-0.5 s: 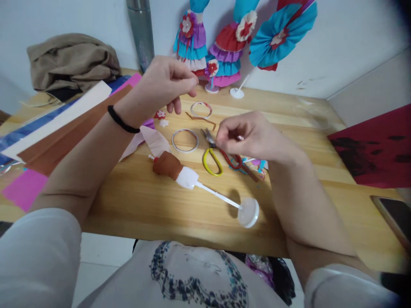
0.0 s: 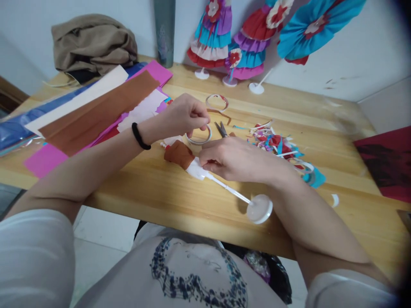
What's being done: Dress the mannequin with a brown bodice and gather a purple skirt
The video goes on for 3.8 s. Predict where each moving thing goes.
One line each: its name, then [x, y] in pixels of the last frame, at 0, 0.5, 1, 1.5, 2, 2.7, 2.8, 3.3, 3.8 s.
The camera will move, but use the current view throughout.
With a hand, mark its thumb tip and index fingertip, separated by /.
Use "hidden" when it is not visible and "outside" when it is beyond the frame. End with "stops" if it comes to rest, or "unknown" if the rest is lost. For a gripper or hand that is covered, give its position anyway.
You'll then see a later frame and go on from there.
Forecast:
left hand: [204, 123]/[207, 130] [197, 121]/[203, 128] [193, 125]/[202, 131] [193, 127]/[200, 131] [192, 128]/[200, 132] [189, 161]/[181, 166] [189, 161]/[181, 166] [188, 157]/[183, 164] [185, 157]/[182, 166]
right hand: [211, 163]/[213, 173] [210, 163]/[210, 169] [199, 166]/[200, 174] [194, 166]/[196, 171] [203, 172]/[199, 174] [208, 172]/[201, 176] [208, 171]/[201, 175] [209, 170]/[199, 168] [205, 172]/[196, 165]

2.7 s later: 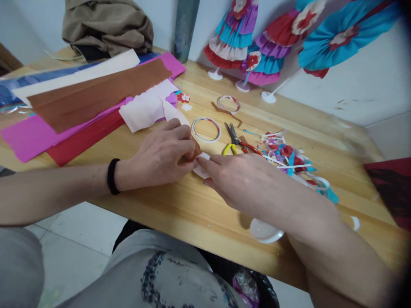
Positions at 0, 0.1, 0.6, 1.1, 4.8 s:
left hand: [196, 155]/[185, 160] [195, 155]/[185, 161] [195, 152]/[187, 159] [191, 151]/[187, 161] [183, 149]/[191, 146]
right hand: [216, 171]/[207, 175] [216, 170]/[207, 174] [217, 169]/[205, 166] [212, 171]/[201, 162] [210, 164]/[196, 157]

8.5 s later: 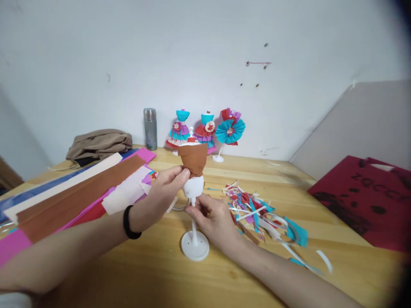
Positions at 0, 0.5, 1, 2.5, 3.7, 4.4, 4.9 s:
left hand: [194, 169]/[193, 182] [201, 168]/[201, 177] [204, 178]/[199, 181] [206, 183]/[205, 171] [210, 185]/[210, 172] [209, 185]/[211, 173] [210, 185]/[208, 180]
right hand: [187, 207]/[196, 216] [187, 205]/[196, 215] [215, 183]/[220, 198] [225, 175]/[233, 192] [214, 181]/[224, 194] [219, 176]/[221, 189] [207, 185]/[215, 200]

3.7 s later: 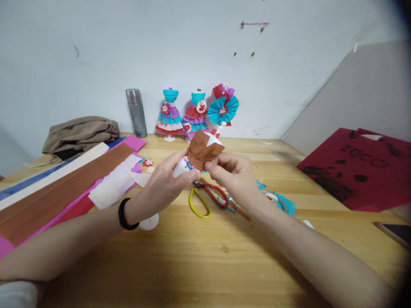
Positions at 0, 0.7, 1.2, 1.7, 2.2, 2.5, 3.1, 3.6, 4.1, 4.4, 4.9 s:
white mini mannequin with brown paper bodice: [184, 168] [183, 167] [182, 167] [180, 168] [179, 167] [180, 169] [184, 175] [187, 186] [185, 178] [184, 172] [192, 170]
left hand: [199, 169]/[200, 155] [198, 169]/[201, 156] [199, 169]/[198, 164] [196, 173]/[194, 158] [194, 173]/[191, 159] [196, 175]/[193, 160] [197, 167]/[194, 178] [199, 173]/[193, 189] unknown
right hand: [204, 164]/[214, 177] [208, 158]/[211, 171] [197, 169]/[206, 183] [200, 173]/[191, 167] [211, 166]/[197, 162] [227, 150]/[217, 148] [222, 148]/[225, 155] [209, 154]/[218, 160] [218, 145]/[225, 153] [203, 158]/[209, 169] [197, 165]/[199, 162]

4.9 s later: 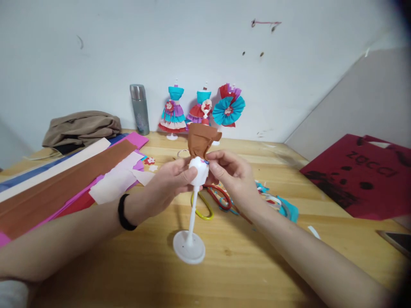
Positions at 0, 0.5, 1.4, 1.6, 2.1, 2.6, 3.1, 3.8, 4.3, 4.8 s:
white mini mannequin with brown paper bodice: [198, 171] [196, 174] [194, 170] [195, 173] [197, 178] [198, 179] [198, 182] stops
left hand: [208, 171]/[207, 172] [217, 187]/[202, 179] [202, 164]/[193, 178] [200, 164]/[198, 184] [202, 171]/[202, 192] [199, 170]/[197, 188] [198, 174]/[197, 193] [199, 174]/[201, 189] [199, 173]/[201, 188] [200, 177]/[200, 192]
right hand: [203, 165]/[205, 162] [206, 169]/[205, 168] [209, 163]/[211, 165] [211, 169]/[209, 172] [213, 166]/[209, 173] [212, 168]/[209, 175] [212, 173]/[213, 177] [212, 172]/[214, 176] [213, 170]/[209, 175] [212, 169]/[212, 180]

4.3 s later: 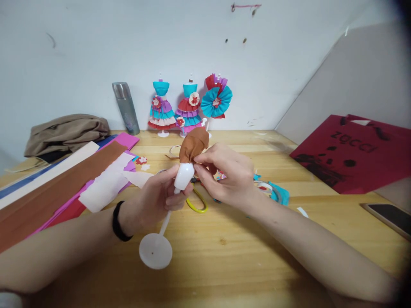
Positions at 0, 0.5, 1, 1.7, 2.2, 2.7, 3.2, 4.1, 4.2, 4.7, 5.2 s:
left hand: [187, 168]/[189, 183] [188, 172]/[188, 187] [186, 171]/[189, 186] [187, 172]/[189, 186] [185, 173]/[189, 185] [184, 173]/[189, 188] [185, 173]/[190, 189] [188, 174]/[189, 191] [187, 174]/[189, 189] [188, 174]/[189, 190] [185, 171]/[188, 193]
right hand: [199, 164]/[195, 169] [199, 163]/[200, 174] [202, 165]/[200, 174] [199, 165]/[200, 174] [200, 165]/[201, 173] [202, 164]/[202, 174] [201, 163]/[199, 171] [203, 167]/[204, 178] [204, 168]/[204, 179] [200, 165]/[200, 175] [204, 167]/[204, 176]

